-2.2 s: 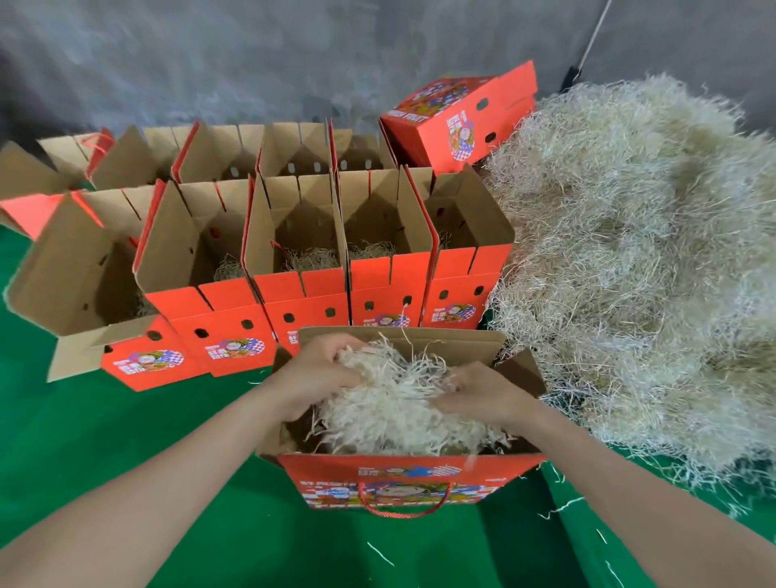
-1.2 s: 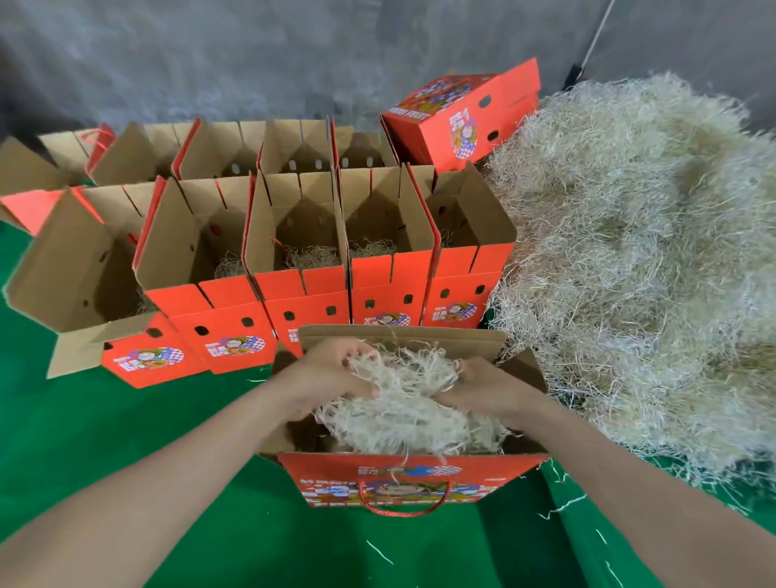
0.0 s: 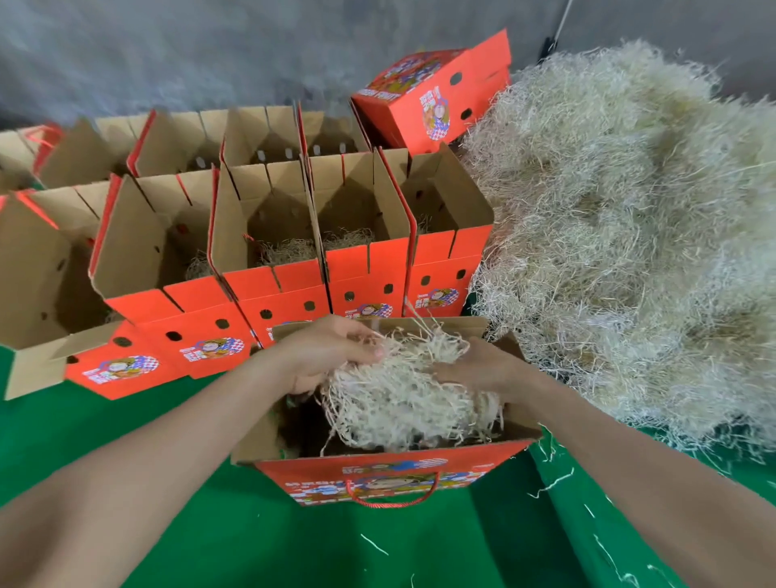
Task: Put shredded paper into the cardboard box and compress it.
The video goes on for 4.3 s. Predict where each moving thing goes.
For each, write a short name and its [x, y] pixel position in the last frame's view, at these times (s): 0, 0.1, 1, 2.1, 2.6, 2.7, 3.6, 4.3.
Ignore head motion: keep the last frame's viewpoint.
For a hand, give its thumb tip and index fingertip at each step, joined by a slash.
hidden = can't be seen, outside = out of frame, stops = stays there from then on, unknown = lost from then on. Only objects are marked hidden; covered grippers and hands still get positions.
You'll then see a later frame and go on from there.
bunch of shredded paper: [403, 394] [401, 390] [383, 390] [379, 404] [372, 398] [373, 400] [376, 431] [370, 442]
left hand: [389, 356]/[383, 336] [373, 348]/[369, 336] [361, 400]/[349, 378] [339, 398]/[304, 362] [354, 386]/[312, 356] [375, 395]/[331, 368] [349, 431]/[327, 421] [307, 471]/[304, 453]
right hand: [420, 373]/[432, 366] [429, 360]/[459, 348] [418, 357]/[411, 355] [456, 392]/[456, 349] [424, 377]/[430, 356] [405, 398]/[415, 347] [451, 390]/[446, 394] [453, 451]/[435, 441]

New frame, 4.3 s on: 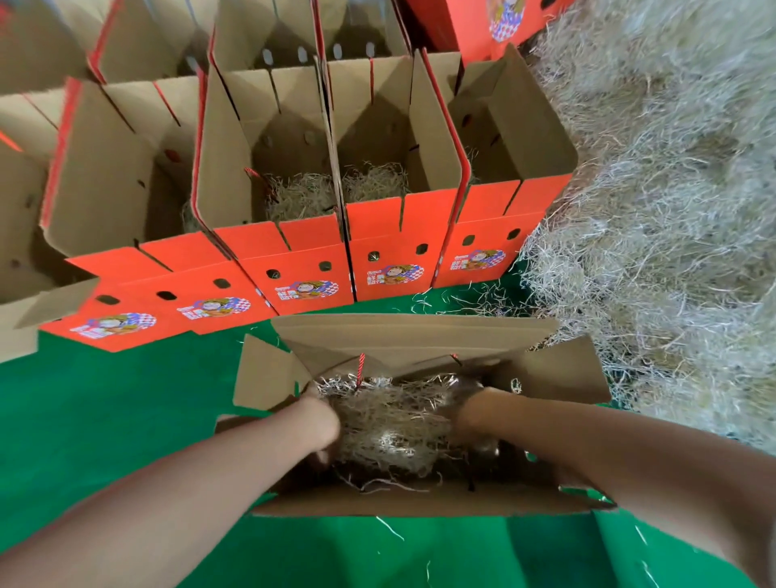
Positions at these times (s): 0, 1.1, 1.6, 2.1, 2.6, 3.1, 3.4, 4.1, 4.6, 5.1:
red cardboard fruit box: [418, 418] [418, 418] [418, 418] [418, 418] [418, 418] [418, 418] [418, 418] [418, 418] [407, 422] [314, 387]
bunch of shredded paper: [390, 424] [390, 443] [397, 439] [399, 439] [400, 436] [401, 443] [398, 446] [406, 455] [407, 463] [347, 428]
left hand: [320, 454]/[318, 429] [355, 436]/[380, 417] [333, 440]/[349, 431] [313, 476]/[316, 464] [320, 443]/[350, 423] [350, 415]/[363, 410] [338, 415]/[348, 429] [296, 395]/[300, 400] [240, 424]/[239, 448] [320, 404]/[304, 408]
right hand: [485, 445]/[464, 427] [421, 436]/[396, 418] [457, 453]/[447, 450] [497, 475]/[478, 461] [461, 475]/[437, 468] [464, 430]/[458, 421] [450, 412]/[421, 406] [456, 354]/[453, 353] [490, 332]/[493, 331] [405, 345]/[428, 356]

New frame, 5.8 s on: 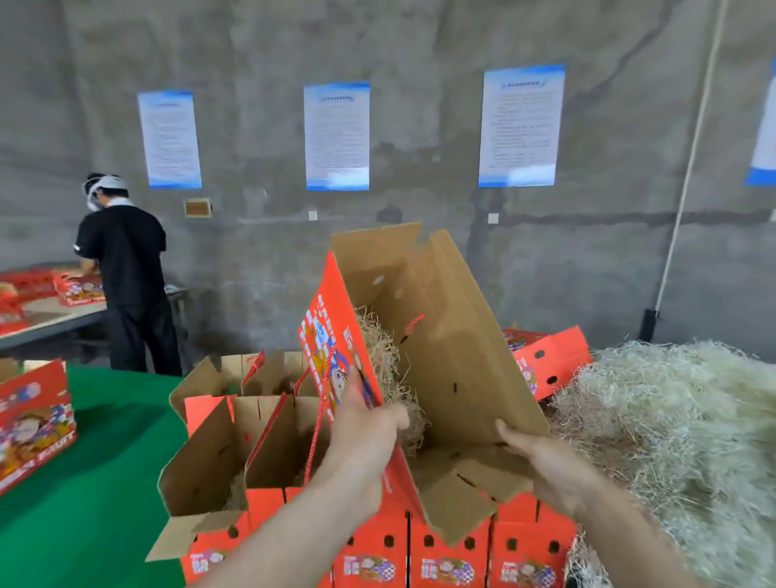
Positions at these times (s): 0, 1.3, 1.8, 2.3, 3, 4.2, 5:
red cardboard fruit box: [412, 376] [459, 332] [467, 332] stops
red cardboard fruit box: [30, 418] [30, 418] [30, 418] [30, 418] outside hidden outside
red cardboard fruit box: hidden hidden [4, 425] [4, 425] [4, 425] outside [18, 437]
left hand: [407, 420]/[389, 358] [412, 373]/[409, 344] [333, 394]/[341, 379] [99, 460]/[122, 457] outside outside outside
right hand: [485, 427]/[478, 424] [436, 371]/[432, 342] [424, 375]/[422, 368] [187, 399]/[195, 410] outside outside outside

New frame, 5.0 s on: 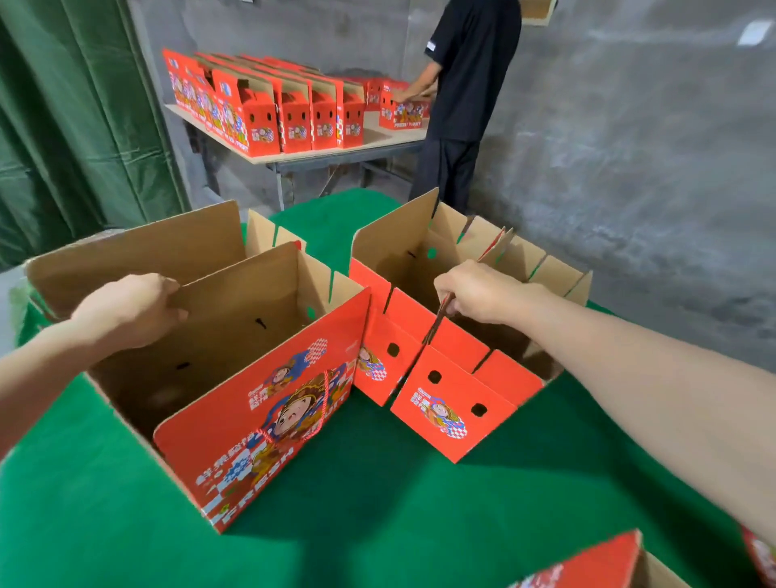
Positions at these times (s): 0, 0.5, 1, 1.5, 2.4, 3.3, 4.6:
red cardboard fruit box: [606, 570] [606, 570] [606, 570] outside hidden hidden hidden
red cardboard fruit box: [236, 382] outside outside outside outside outside hidden
red cardboard fruit box: [152, 264] [269, 452] outside outside outside outside hidden
red cardboard fruit box: [485, 364] [751, 499] outside outside outside outside hidden
red cardboard fruit box: [406, 279] [576, 404] [700, 514] [700, 514] [700, 514] [700, 514] hidden
left hand: [181, 310]/[174, 301] [292, 549]/[291, 546] outside/[455, 570] outside outside outside unknown
right hand: [456, 303]/[453, 310] [691, 525]/[680, 542] outside outside unknown

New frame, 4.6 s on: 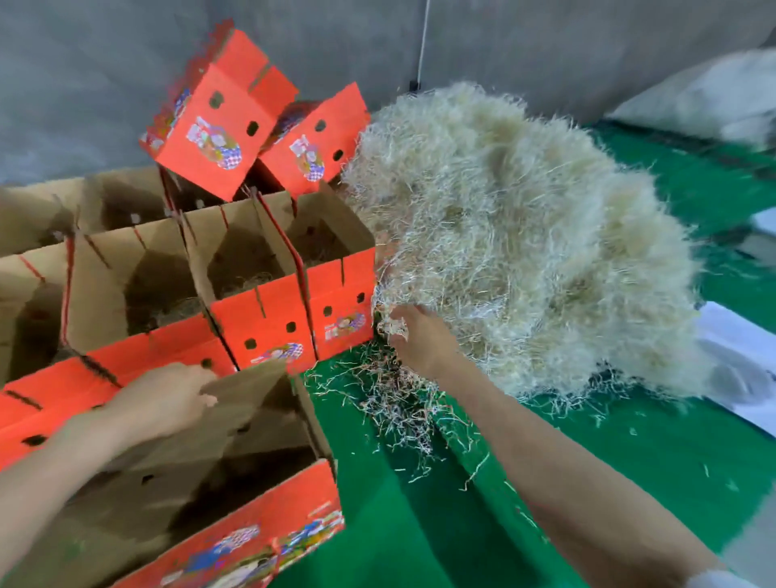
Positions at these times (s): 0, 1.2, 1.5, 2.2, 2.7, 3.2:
red cardboard fruit box: [194, 497] [404, 333] stops
bunch of shredded paper: [398, 325] [404, 286] [401, 279] [416, 272] [403, 233] [412, 233]
left hand: [217, 395]/[222, 384] [387, 309]/[391, 304] [412, 293]/[377, 288] [416, 268]/[358, 240] [417, 280]/[409, 265] [393, 250]/[398, 247]
right hand: [393, 333]/[390, 309] [465, 316]/[466, 240] [435, 317]/[419, 298] [487, 281]/[484, 262] [422, 225]/[423, 196] [431, 261]/[442, 230]

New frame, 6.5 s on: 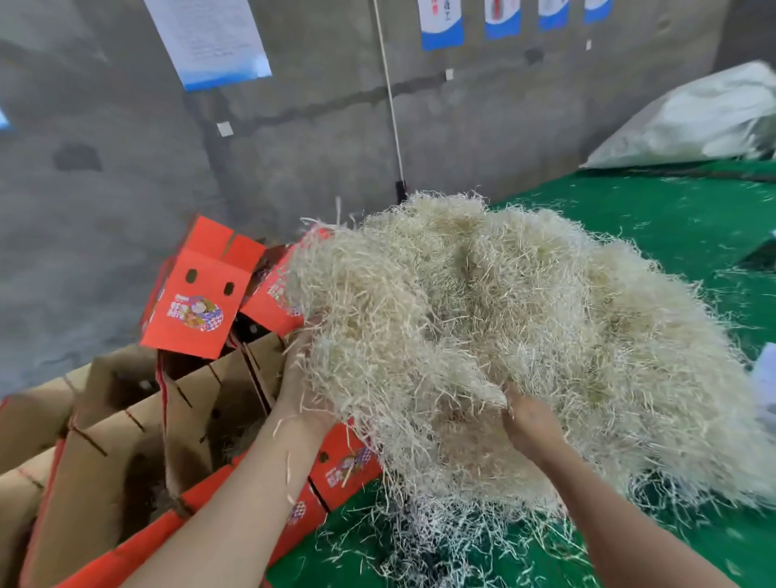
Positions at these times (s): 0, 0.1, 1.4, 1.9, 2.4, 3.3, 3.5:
bunch of shredded paper: [364, 333] [369, 331] hidden hidden outside outside outside
right hand: [498, 392]/[495, 382] [498, 408]/[497, 385] [406, 449]/[397, 424] [252, 415]/[253, 408] outside outside outside

